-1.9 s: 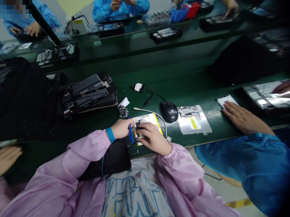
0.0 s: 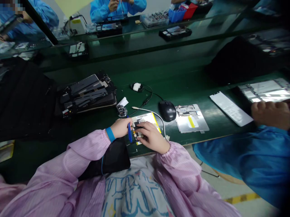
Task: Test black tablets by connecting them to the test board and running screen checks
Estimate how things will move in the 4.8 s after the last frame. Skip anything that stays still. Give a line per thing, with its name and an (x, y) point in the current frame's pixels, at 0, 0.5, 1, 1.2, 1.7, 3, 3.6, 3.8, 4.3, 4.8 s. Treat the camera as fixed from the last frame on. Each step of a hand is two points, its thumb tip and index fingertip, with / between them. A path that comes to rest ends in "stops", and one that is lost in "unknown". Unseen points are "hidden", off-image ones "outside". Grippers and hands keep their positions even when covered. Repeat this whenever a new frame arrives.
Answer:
blue pen: (130, 132) (128, 132) (129, 133) (130, 133) (131, 134) (131, 133) (131, 133) (131, 132) (126, 129) (126, 143)
left hand: (131, 128)/(130, 128) (130, 127)/(129, 128) (131, 129)/(132, 130) (131, 129)/(132, 129) (130, 129)/(132, 130) (131, 128)/(132, 130) (132, 128)/(132, 129) (133, 128)/(132, 128) (132, 123)/(127, 124) (135, 136)/(129, 138)
right hand: (137, 138)/(135, 133) (138, 137)/(135, 132) (138, 138)/(135, 132) (138, 137)/(135, 132) (138, 137)/(134, 132) (136, 138)/(133, 132) (134, 135)/(131, 131) (135, 135)/(132, 131) (144, 133)/(144, 134) (144, 135)/(143, 134)

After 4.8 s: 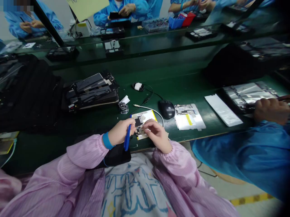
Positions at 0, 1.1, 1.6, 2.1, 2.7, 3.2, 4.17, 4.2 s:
blue pen: (128, 136) (136, 133) (136, 133) (136, 133) (137, 134) (98, 136) (71, 150) (71, 150)
left hand: (136, 129)/(131, 131) (135, 128)/(136, 128) (136, 128)/(136, 128) (136, 129)/(136, 128) (136, 129)/(136, 128) (109, 129)/(104, 132) (74, 140)/(72, 141) (74, 140)/(71, 141)
right hand: (144, 129)/(144, 128) (141, 133)/(138, 129) (141, 133)/(137, 128) (141, 133)/(138, 128) (140, 132)/(137, 128) (138, 133)/(136, 130) (138, 125)/(138, 119) (137, 126)/(137, 118)

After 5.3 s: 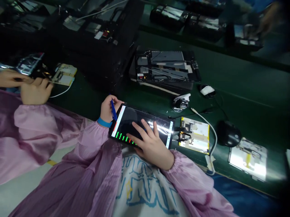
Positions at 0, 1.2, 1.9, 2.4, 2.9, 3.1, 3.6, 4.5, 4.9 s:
black tablet: (142, 129) (141, 128) (145, 124) (145, 127) (144, 126) (146, 127) (144, 125) (148, 128) (146, 128)
blue pen: (113, 110) (108, 103) (108, 103) (110, 98) (111, 97) (111, 98) (110, 97) (110, 101) (110, 100)
clear protective film: hidden hidden (169, 156) (170, 157) (156, 160) (160, 151) (196, 139) (187, 138) (154, 132)
left hand: (121, 102)/(118, 102) (123, 99)/(116, 100) (125, 98)/(117, 99) (127, 96)/(117, 97) (127, 95)/(119, 95) (127, 96)/(118, 97) (126, 97)/(119, 97) (126, 100)/(119, 101) (126, 100)/(119, 100)
right hand: (135, 147)/(127, 136) (126, 99)/(125, 100) (218, 142)/(220, 145) (180, 166)/(185, 163) (131, 198)/(115, 174) (136, 179)/(126, 162) (282, 128)/(255, 119) (275, 131)/(246, 121) (171, 142)/(171, 125)

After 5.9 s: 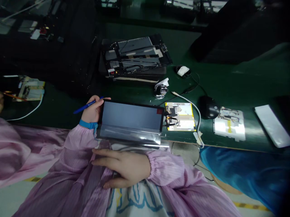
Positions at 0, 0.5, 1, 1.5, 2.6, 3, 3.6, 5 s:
white USB cable: (196, 108) (196, 108) (196, 108) (196, 108) (196, 108) (187, 100) (204, 114) (204, 114)
right hand: (103, 190)/(92, 164) (131, 131)/(126, 126) (158, 138)/(162, 114) (143, 144)/(142, 131) (176, 114)/(178, 107) (177, 99)/(176, 93) (172, 120)/(170, 119) (178, 116)/(174, 113)

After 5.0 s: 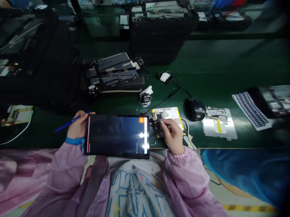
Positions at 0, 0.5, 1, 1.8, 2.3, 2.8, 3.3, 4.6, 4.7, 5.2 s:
blue pen: (71, 122) (70, 124) (70, 124) (70, 124) (71, 123) (70, 123) (70, 123) (70, 124) (70, 124) (67, 132)
left hand: (88, 114)/(82, 116) (88, 114)/(82, 118) (89, 116)/(82, 118) (88, 116)/(83, 118) (89, 116)/(84, 117) (89, 115)/(84, 116) (90, 114)/(83, 117) (88, 116)/(82, 118) (87, 117)/(81, 119) (84, 121)/(76, 124)
right hand: (162, 125)/(158, 123) (163, 124)/(160, 121) (163, 125)/(162, 121) (162, 125)/(162, 119) (166, 123)/(171, 111) (160, 119)/(163, 111) (162, 125)/(154, 121) (161, 125)/(158, 125) (162, 126)/(158, 125) (164, 125)/(162, 122)

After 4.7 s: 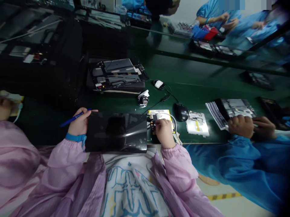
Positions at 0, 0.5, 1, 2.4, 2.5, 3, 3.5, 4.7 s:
black tablet: (116, 132) (115, 134) (121, 126) (124, 127) (124, 127) (124, 127) (124, 127) (161, 51)
blue pen: (73, 118) (71, 125) (49, 150) (122, 141) (124, 141) (117, 136) (117, 140) (95, 124)
black foam tray: hidden (105, 157) (105, 157) (105, 157) (105, 157) (105, 157) (105, 157) (161, 55)
left hand: (92, 112)/(85, 114) (90, 116)/(80, 118) (75, 135)/(63, 142) (137, 141)/(135, 142) (136, 141)/(135, 143) (134, 132)/(129, 136) (134, 139)/(129, 141) (105, 125)/(103, 128)
right hand: (158, 124)/(154, 124) (162, 122)/(159, 120) (157, 134)/(155, 134) (146, 104)/(144, 106) (145, 104)/(142, 106) (144, 126)/(141, 125) (137, 140)/(132, 139) (177, 50)/(186, 40)

